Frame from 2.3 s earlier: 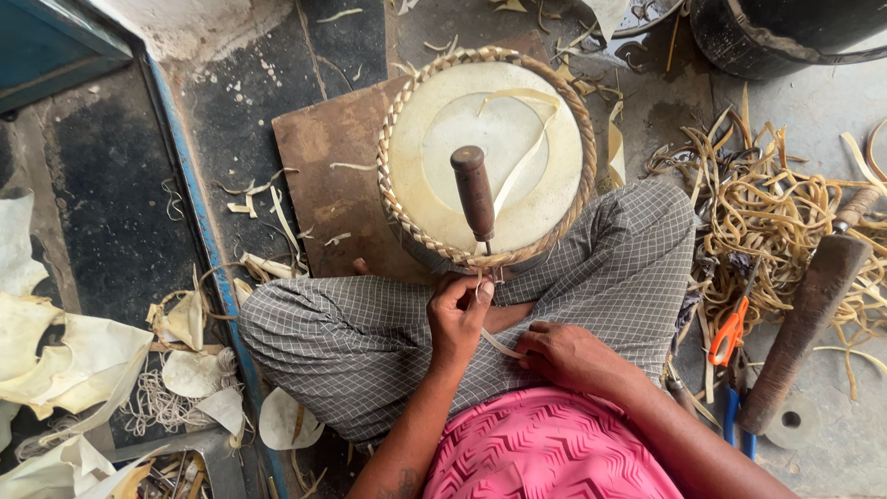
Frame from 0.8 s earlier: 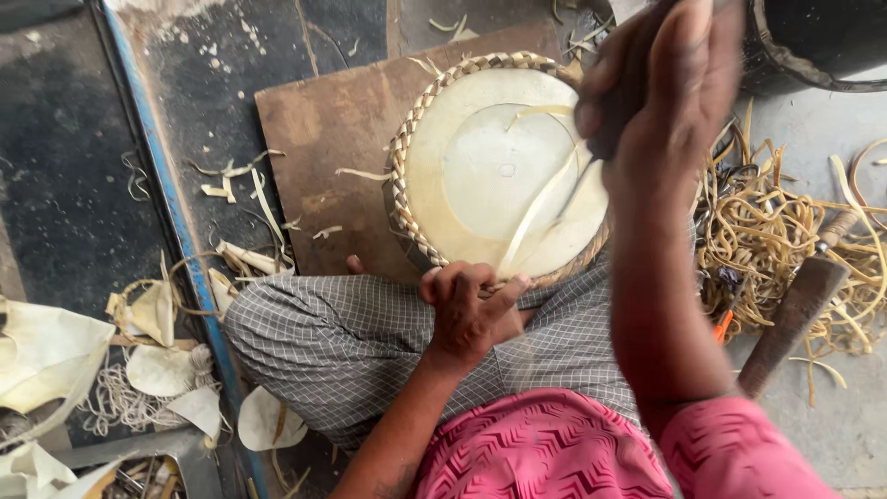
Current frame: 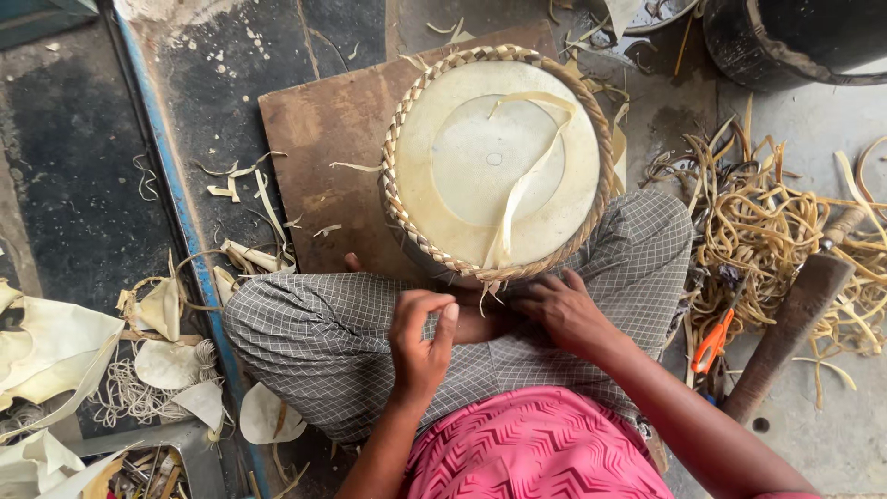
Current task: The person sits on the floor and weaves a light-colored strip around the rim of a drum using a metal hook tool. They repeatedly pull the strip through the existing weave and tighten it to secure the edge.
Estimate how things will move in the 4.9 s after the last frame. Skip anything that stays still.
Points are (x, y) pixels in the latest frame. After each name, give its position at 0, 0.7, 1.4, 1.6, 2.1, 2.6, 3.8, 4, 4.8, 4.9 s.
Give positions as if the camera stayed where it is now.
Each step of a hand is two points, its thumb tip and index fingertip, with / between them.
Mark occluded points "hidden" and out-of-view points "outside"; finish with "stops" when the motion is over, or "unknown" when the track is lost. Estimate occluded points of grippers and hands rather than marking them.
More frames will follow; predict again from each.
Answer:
drum with cream skin and braided rim: (495, 164) (495, 164) (495, 164) (495, 164) (495, 164) (495, 164) (494, 174) (492, 177) (475, 169) (473, 168)
light-colored rawhide strip: (496, 249) (500, 342) (504, 308) (506, 305) (505, 296) (550, 263) (533, 177) stops
left hand: (456, 304)/(449, 296) (500, 314)/(499, 317) (514, 368)/(517, 359) (518, 379)/(520, 370) (502, 348)/(511, 345) (494, 302)/(496, 306) (478, 303)/(467, 267) (484, 295)/(471, 266) (504, 290)/(492, 274) (505, 290)/(492, 275)
right hand: (538, 316)/(517, 302) (517, 273)/(527, 260) (502, 276)/(517, 230) (503, 273)/(505, 266) (507, 284)/(504, 271) (514, 304)/(521, 264) (549, 301)/(554, 288) (544, 304)/(540, 289) (637, 216)/(657, 175) (618, 211)/(641, 174)

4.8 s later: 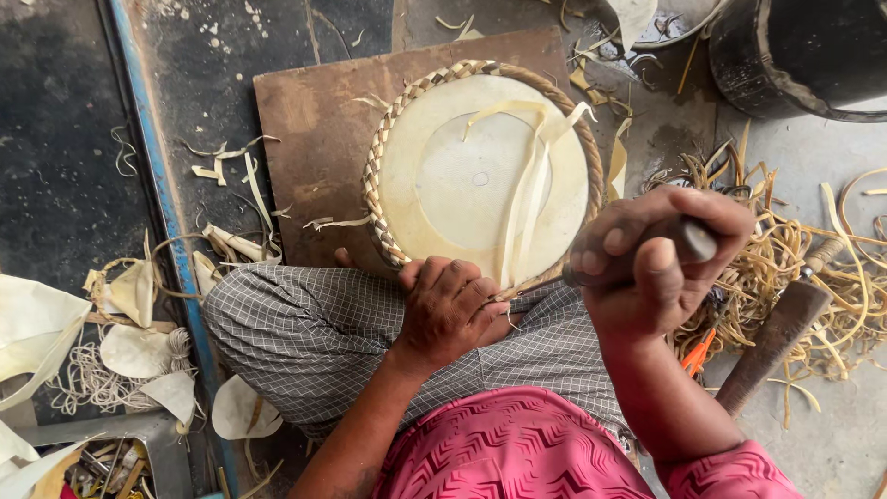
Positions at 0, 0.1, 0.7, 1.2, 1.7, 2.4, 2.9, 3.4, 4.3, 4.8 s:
wooden-handled metal awl: (617, 261) (609, 254) (556, 178) (637, 296) (560, 365) (547, 382) (550, 380) (550, 380) (536, 367) (531, 367)
light-colored rawhide strip: (527, 173) (527, 173) (527, 173) (527, 173) (527, 173) (506, 221) (529, 316) (508, 275) (484, 190) (498, 232)
left hand: (504, 307)/(494, 290) (504, 307)/(493, 291) (508, 308)/(497, 288) (507, 309)/(499, 292) (505, 306)/(498, 291) (506, 216)/(502, 207) (517, 299)/(503, 265) (531, 338)/(528, 334) (484, 279)/(464, 282) (490, 271)/(472, 277)
right hand: (665, 259)/(685, 215) (644, 250)/(668, 211) (526, 192)/(548, 140) (651, 334)/(611, 289) (564, 392)/(568, 334) (550, 349)/(540, 326) (568, 381)/(552, 380) (540, 364)/(535, 355) (521, 377)/(516, 336) (519, 376)/(509, 340)

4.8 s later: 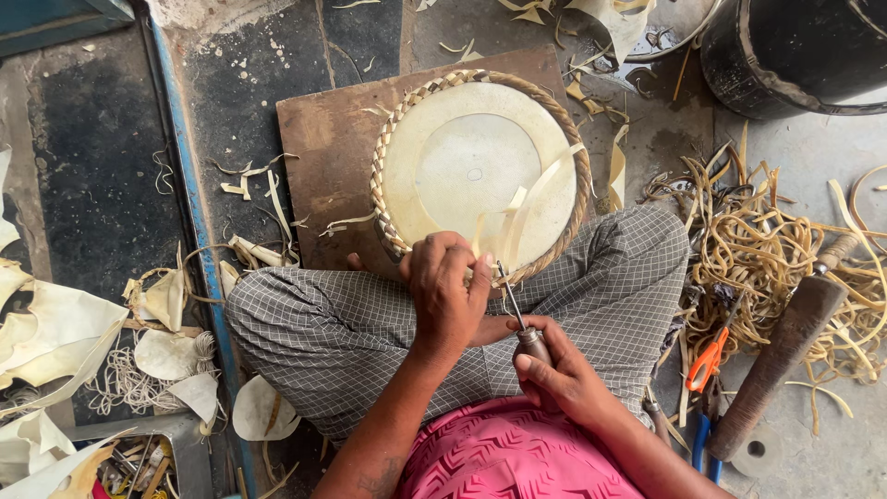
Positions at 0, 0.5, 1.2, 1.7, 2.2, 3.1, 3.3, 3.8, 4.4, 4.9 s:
drum with cream skin and braided rim: (480, 177) (480, 169) (485, 174) (466, 196) (491, 175) (489, 170) (489, 172) (480, 170) (474, 165) (473, 164)
wooden-handled metal awl: (534, 352) (617, 354) hidden hidden hidden hidden (614, 294) (575, 196) (548, 217) (611, 239)
light-colored rawhide strip: (496, 222) (512, 246) (498, 295) (573, 335) (526, 299) (515, 290) stops
left hand: (490, 258)/(473, 264) (510, 276)/(501, 269) (485, 272)/(480, 271) (470, 287)/(465, 278) (486, 297)/(487, 277) (486, 302)/(487, 281) (489, 306)/(490, 282) (502, 296)/(487, 285) stops
right hand: (521, 360)/(513, 329) (609, 372)/(601, 336) (527, 329)/(521, 317) (617, 393)/(616, 411) (540, 302)/(526, 298) (548, 334)/(529, 303) (610, 319)/(604, 285) (613, 208)/(632, 163) (615, 266)/(581, 226) (641, 259)/(604, 236)

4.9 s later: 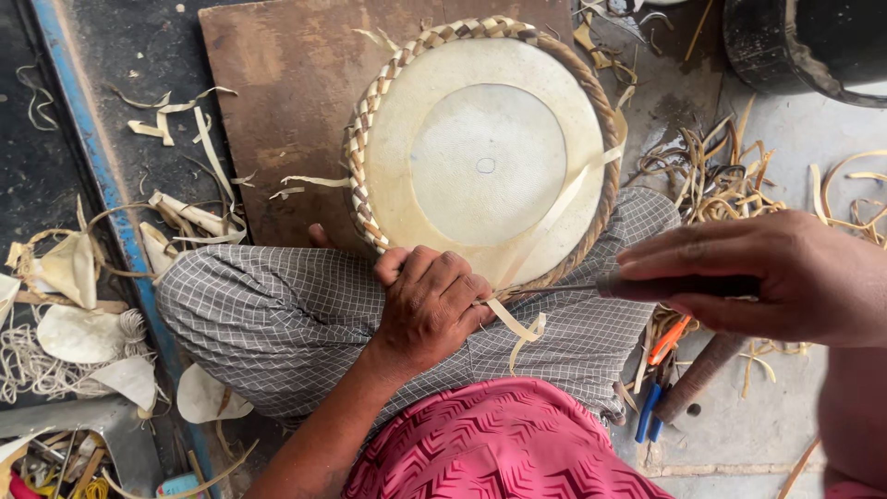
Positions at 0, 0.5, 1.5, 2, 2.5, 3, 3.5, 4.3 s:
drum with cream skin and braided rim: (485, 161) (482, 154) (517, 185) (517, 185) (517, 185) (517, 185) (517, 185) (504, 173)
wooden-handled metal awl: (658, 287) (640, 337) (544, 382) (544, 382) (544, 382) (544, 382) (541, 373) (680, 414)
light-colored rawhide strip: (560, 205) (560, 205) (582, 210) (562, 326) (536, 290) (497, 197) (502, 194) (556, 328)
left hand: (494, 306)/(484, 295) (496, 303)/(488, 290) (545, 265)/(534, 255) (493, 247)/(503, 243) (574, 339)/(559, 327) (495, 284)/(478, 289) (494, 280)/(473, 279) (509, 293)/(498, 287)
right hand: (682, 303)/(638, 266) (649, 377)/(602, 322) (548, 362)/(537, 328) (607, 397)/(580, 393) (553, 350)/(555, 341) (560, 319)/(553, 314) (522, 354)/(496, 334) (650, 416)/(646, 380)

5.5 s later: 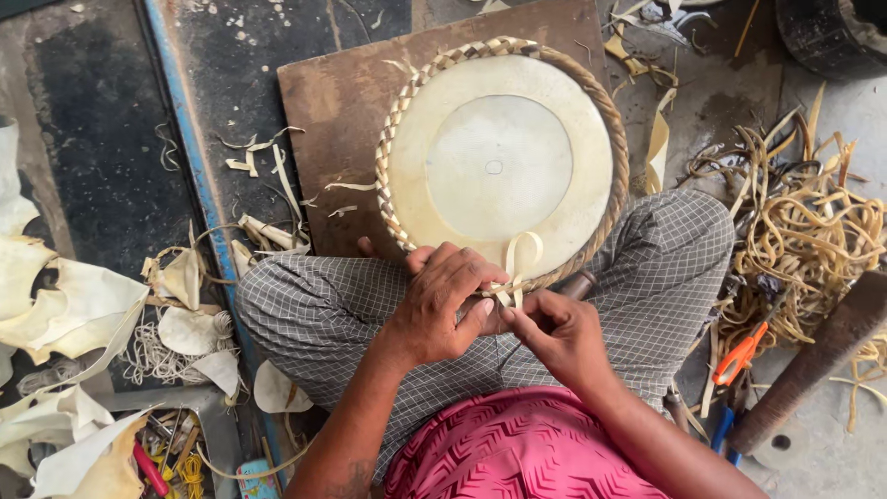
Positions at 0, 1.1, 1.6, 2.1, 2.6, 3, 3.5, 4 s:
drum with cream skin and braided rim: (500, 166) (505, 157) (486, 142) (476, 105) (458, 99) (461, 97) (451, 99) (465, 109)
wooden-handled metal awl: (571, 290) (571, 290) (565, 299) (588, 268) (584, 245) (587, 238) (536, 203) (533, 229)
light-colored rawhide strip: (500, 297) (522, 310) (472, 53) stops
light-colored rawhide strip: (524, 249) (541, 300) (478, 60) stops
left hand: (487, 306)/(501, 277) (512, 301)/(511, 282) (519, 243)/(484, 245) (492, 131)/(461, 143) (518, 166)/(469, 131) (522, 164)/(462, 130) (507, 142)/(445, 117) (497, 172)/(489, 169)
right hand: (511, 318)/(523, 328) (548, 324)/(531, 330) (552, 315)/(545, 300) (590, 306)/(598, 246) (577, 276)/(586, 220) (579, 266)/(584, 216) (534, 229)/(547, 181) (518, 273)/(531, 218)

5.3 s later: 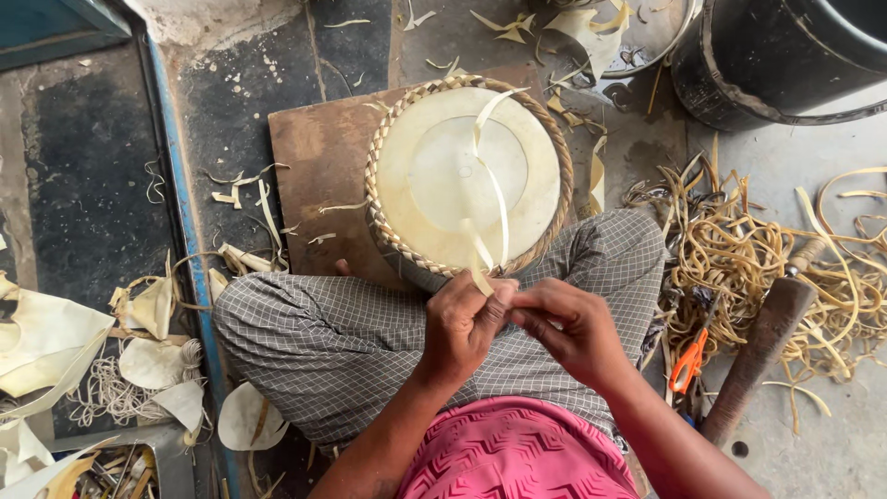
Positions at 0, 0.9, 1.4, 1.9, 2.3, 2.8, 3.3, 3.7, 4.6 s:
drum with cream skin and braided rim: (468, 177) (468, 177) (468, 177) (468, 177) (458, 173) (450, 127) (454, 138) (470, 169) (463, 164)
wooden-handled metal awl: hidden hidden (503, 292) (502, 288) (502, 298) (513, 252) (616, 389) hidden hidden
light-colored rawhide strip: (477, 256) (490, 251) (452, 228) (452, 227) (465, 230) (450, 131) (492, 239) (501, 305) hidden
light-colored rawhide strip: (489, 173) (489, 173) (489, 173) (489, 173) (489, 173) (489, 173) (489, 173) (489, 173) (548, 272)
left hand: (509, 289)/(509, 281) (509, 297)/(506, 287) (482, 267)/(479, 263) (483, 267)/(476, 264) (497, 269)/(487, 265) (479, 183)/(473, 173) (486, 190)/(487, 181) (498, 267)/(499, 254) (489, 271)/(500, 257)
right hand: (514, 321)/(508, 303) (541, 291)/(536, 301) (519, 302)/(520, 298) (505, 308)/(516, 282) (497, 317)/(507, 285) (511, 266)/(515, 224) (584, 367)/(602, 351) (498, 333)/(484, 322) (497, 290)/(513, 284)

